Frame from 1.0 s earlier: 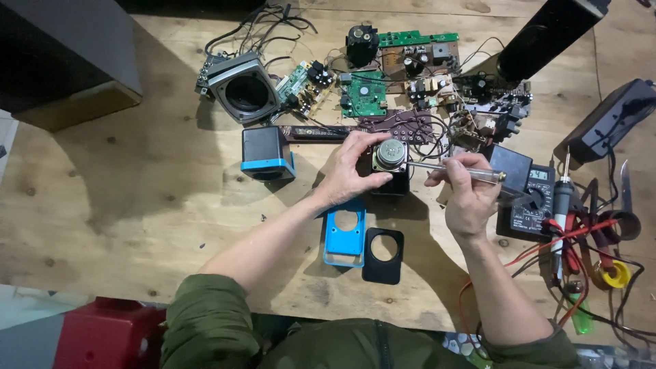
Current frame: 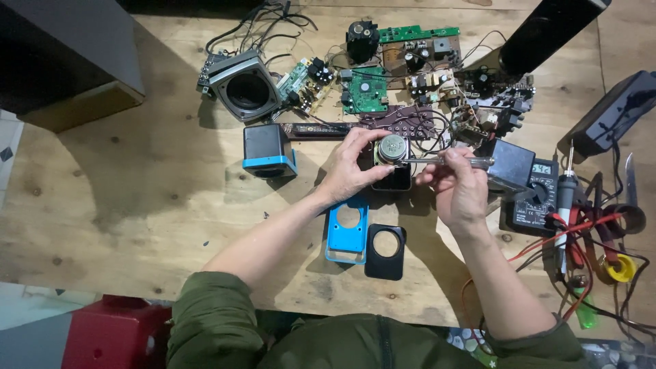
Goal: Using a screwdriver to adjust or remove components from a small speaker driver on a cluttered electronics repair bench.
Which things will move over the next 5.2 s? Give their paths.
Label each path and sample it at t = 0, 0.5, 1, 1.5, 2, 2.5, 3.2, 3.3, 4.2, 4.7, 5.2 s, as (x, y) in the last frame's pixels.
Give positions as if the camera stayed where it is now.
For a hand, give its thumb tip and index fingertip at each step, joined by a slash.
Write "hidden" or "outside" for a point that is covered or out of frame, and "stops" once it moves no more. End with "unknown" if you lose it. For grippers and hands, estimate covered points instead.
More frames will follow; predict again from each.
right hand: (450, 151)/(444, 155) (453, 151)/(446, 154) (459, 148)/(451, 153) (464, 149)/(457, 155) (448, 152)/(439, 154) stops

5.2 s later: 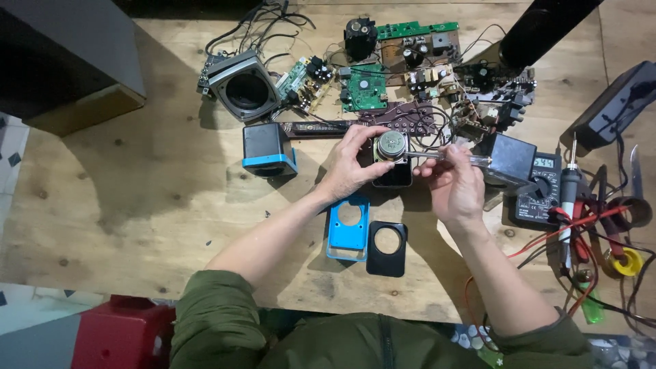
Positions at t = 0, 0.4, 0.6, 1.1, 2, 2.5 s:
clear-handled screwdriver: (447, 157) (454, 158) (448, 162) (455, 161) (413, 131) (409, 131)
left hand: (392, 166)/(385, 128) (391, 166)/(384, 128) (391, 167)/(384, 130) (390, 167)/(383, 130) (368, 154)/(375, 118) (366, 163)/(375, 126)
right hand: (451, 147)/(442, 149) (456, 146)/(449, 149) (448, 149)/(442, 152) (456, 147)/(448, 153) (394, 142)/(406, 125) (393, 145)/(401, 126)

